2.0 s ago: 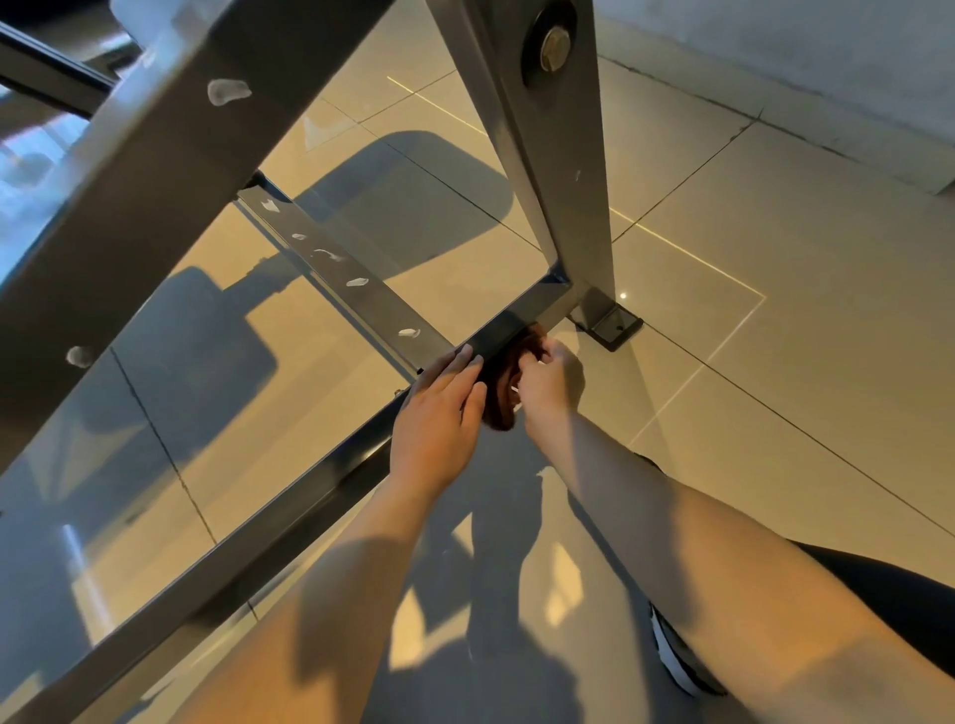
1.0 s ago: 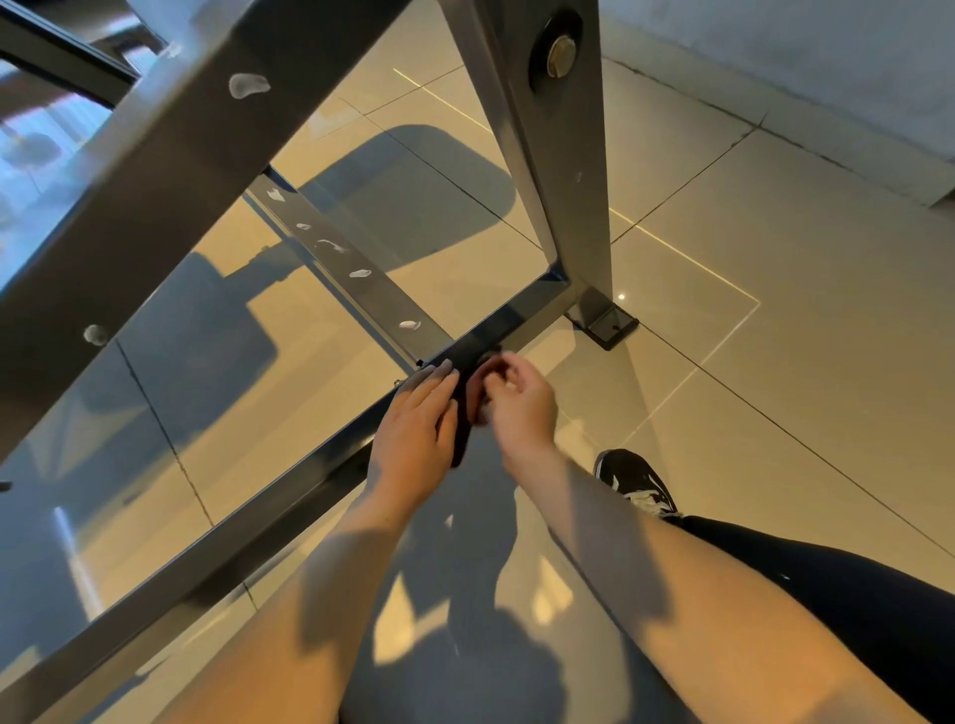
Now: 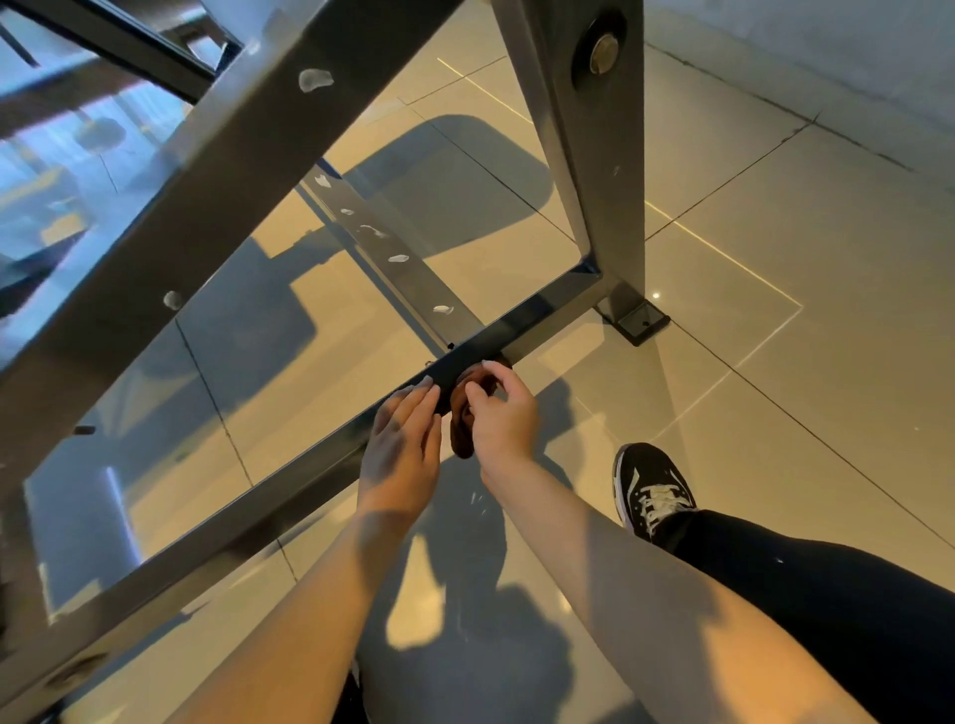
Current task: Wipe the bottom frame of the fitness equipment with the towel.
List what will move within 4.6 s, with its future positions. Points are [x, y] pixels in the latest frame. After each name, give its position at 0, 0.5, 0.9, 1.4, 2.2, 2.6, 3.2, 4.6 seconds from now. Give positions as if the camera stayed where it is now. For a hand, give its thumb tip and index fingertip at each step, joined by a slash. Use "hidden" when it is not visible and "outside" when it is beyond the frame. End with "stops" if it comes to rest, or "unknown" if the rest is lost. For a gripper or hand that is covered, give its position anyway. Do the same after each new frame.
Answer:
reddish-brown towel: [466, 406] [435, 462] [452, 518] [340, 448] [87, 382] [48, 144] [76, 259] [61, 293]
left hand: [430, 420]/[431, 389] [410, 465]/[411, 437] [428, 509]/[435, 509] [253, 399]/[286, 397] outside outside/[28, 266] outside/[61, 282] outside
right hand: [477, 383]/[483, 359] [448, 444]/[446, 417] [473, 496]/[443, 467] [386, 386]/[329, 358] [58, 266]/[19, 213] [64, 130]/[37, 93] [91, 268]/[48, 211] [53, 309]/outside

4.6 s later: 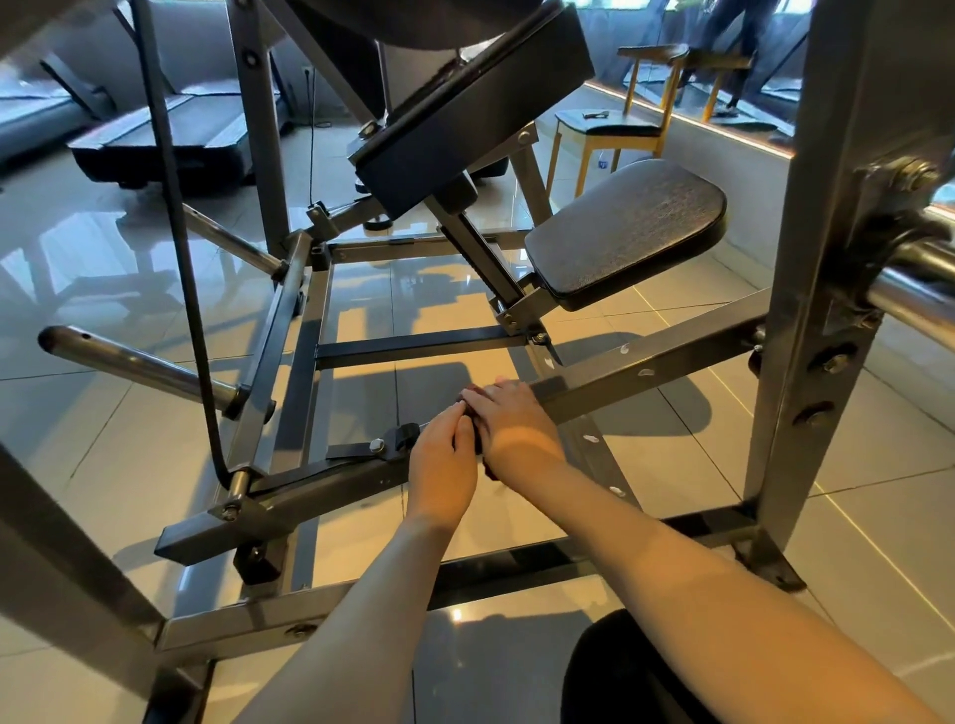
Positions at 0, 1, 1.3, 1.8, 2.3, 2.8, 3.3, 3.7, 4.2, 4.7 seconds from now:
reddish-brown towel: [477, 418] [486, 433] [470, 408] [514, 496] [531, 457] [537, 448] [532, 421] [531, 384] [505, 408] [529, 403]
left hand: [464, 415]/[483, 403] [463, 419]/[481, 407] [465, 420]/[487, 416] [497, 438]/[495, 418] [506, 414]/[503, 400] [507, 421]/[508, 409] [503, 413]/[521, 398] [490, 424]/[501, 405] [484, 420]/[497, 405] [494, 411]/[505, 400]
right hand: [474, 425]/[462, 388] [487, 412]/[475, 390] [471, 432]/[463, 389] [516, 442]/[503, 411] [547, 430]/[546, 410] [565, 427]/[559, 401] [547, 402]/[533, 371] [489, 417]/[477, 401] [504, 421]/[487, 406] [535, 419]/[522, 399]

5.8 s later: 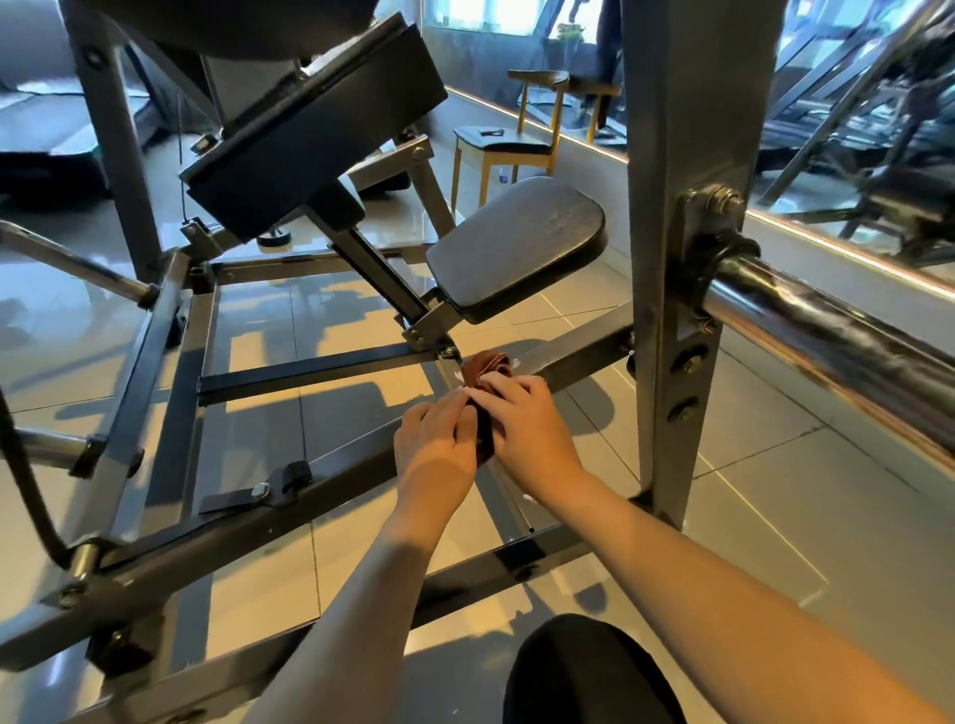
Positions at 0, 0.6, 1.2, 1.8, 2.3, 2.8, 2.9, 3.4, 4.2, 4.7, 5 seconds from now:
reddish-brown towel: [485, 381] [530, 368] [565, 365] [484, 376] [488, 389] [498, 390] [532, 370] [550, 355] [546, 347] [560, 357] [518, 395]
left hand: [464, 406]/[470, 394] [459, 406]/[461, 388] [461, 411]/[459, 389] [458, 408]/[463, 391] [459, 410]/[459, 389] [456, 406]/[458, 387] [457, 406]/[459, 385] [459, 403]/[463, 383] [466, 407]/[471, 386] [493, 406]/[494, 382] [492, 409]/[500, 388]
right hand: [490, 422]/[472, 390] [529, 379]/[519, 349] [515, 383]/[502, 349] [481, 410]/[464, 388] [495, 387]/[478, 366] [502, 389]/[482, 369] [530, 370]/[516, 348] [516, 383]/[504, 355] [540, 378]/[527, 344] [538, 390]/[527, 358] [512, 402]/[499, 385]

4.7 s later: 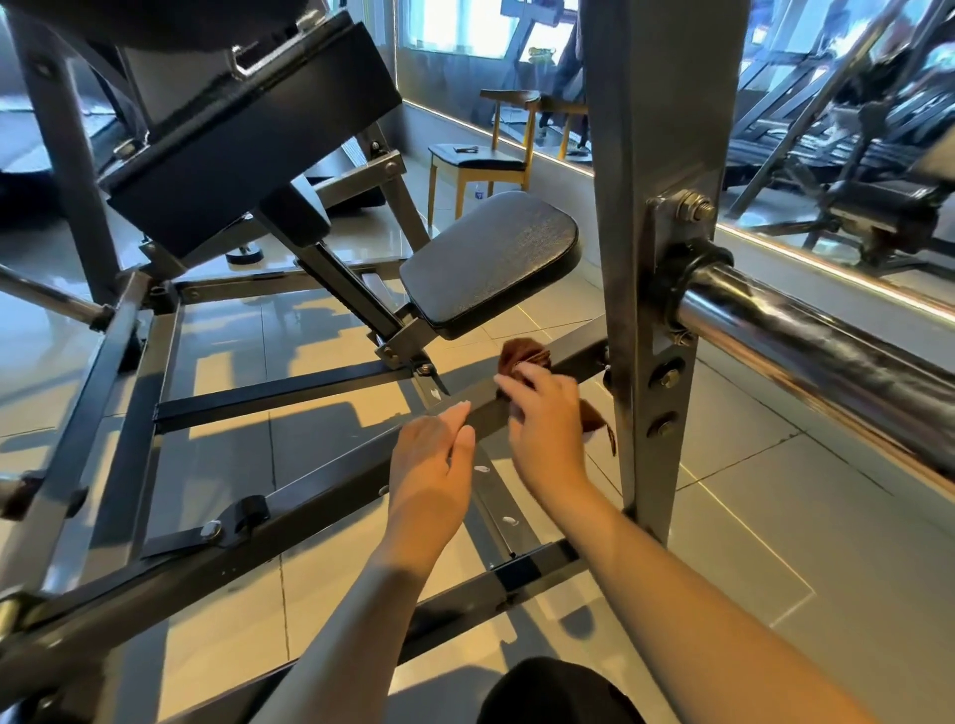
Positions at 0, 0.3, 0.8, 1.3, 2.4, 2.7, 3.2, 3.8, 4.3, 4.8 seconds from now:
reddish-brown towel: [534, 373] [491, 414] [517, 410] [500, 431] [492, 432] [514, 436] [508, 442] [487, 446] [486, 468] [503, 448]
left hand: [464, 428]/[465, 402] [463, 432]/[471, 408] [476, 441]/[471, 406] [473, 447]/[476, 415] [469, 451]/[472, 418] stops
right hand: [512, 409]/[500, 375] [485, 422]/[471, 405] [504, 423]/[497, 404] [489, 427]/[498, 417] [484, 434]/[482, 421] [522, 410]/[547, 392] [523, 415]/[533, 389] [490, 421]/[497, 403] [482, 433]/[477, 424] [523, 406]/[517, 394]

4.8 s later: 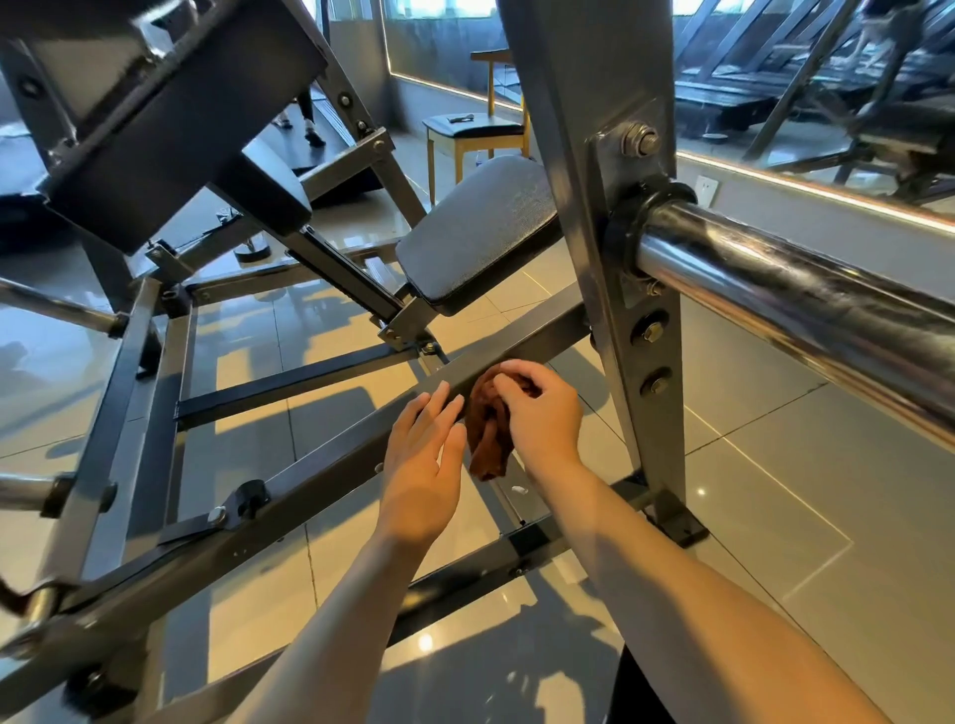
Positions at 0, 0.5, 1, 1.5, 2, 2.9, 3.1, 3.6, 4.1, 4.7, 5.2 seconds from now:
reddish-brown towel: [491, 418] [490, 419] [483, 428] [441, 531] [351, 572] [254, 581] [235, 582] [255, 579] [276, 567] [306, 578] [378, 529]
left hand: [455, 423]/[454, 392] [455, 425]/[456, 392] [455, 428]/[455, 393] [421, 494]/[419, 463] [328, 542]/[320, 525] [216, 573]/[205, 569] [207, 580]/[193, 577] [228, 569]/[219, 564] [248, 560]/[242, 554] [279, 560]/[278, 553] [308, 544]/[307, 507]
right hand: [508, 375]/[500, 362] [499, 382]/[494, 372] [485, 395]/[481, 383] [447, 471]/[438, 455] [357, 527]/[339, 514] [308, 526]/[317, 501] [308, 533]/[324, 504] [292, 535]/[325, 505] [301, 533]/[320, 505] [311, 552]/[313, 528] [387, 507]/[392, 477]

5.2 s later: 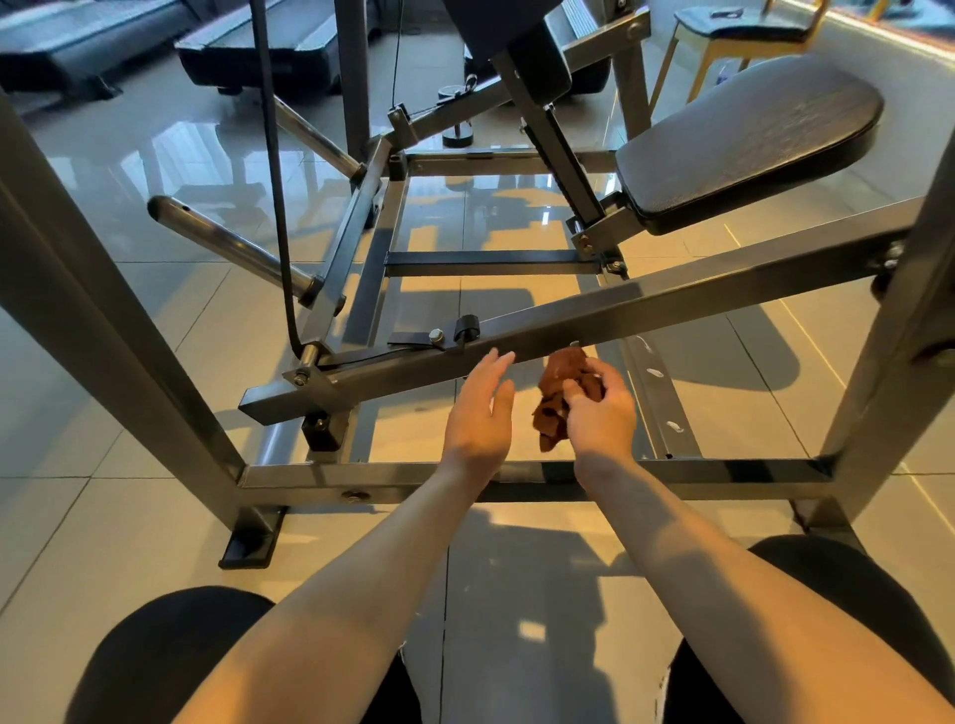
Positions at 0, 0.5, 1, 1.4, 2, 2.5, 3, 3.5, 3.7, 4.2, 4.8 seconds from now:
reddish-brown towel: [563, 394] [559, 358] [560, 358] [554, 362] [538, 362] [557, 374] [574, 367] [586, 346] [534, 370] [511, 458] [303, 559]
left hand: [509, 380]/[512, 352] [527, 364]/[528, 334] [530, 361]/[533, 331] [529, 361]/[528, 329] [515, 362]/[516, 334] [525, 368]/[527, 340] [525, 366]/[526, 338] [519, 364]/[522, 338] [504, 376]/[511, 355] [497, 431]/[498, 423] [226, 519]/[238, 508]
right hand: [577, 378]/[589, 355] [562, 353]/[572, 334] [555, 353]/[560, 337] [545, 361]/[547, 346] [537, 354]/[542, 338] [564, 356]/[570, 343] [595, 350]/[602, 336] [594, 338]/[602, 324] [532, 361]/[535, 341] [523, 417]/[509, 399] [327, 470]/[310, 466]

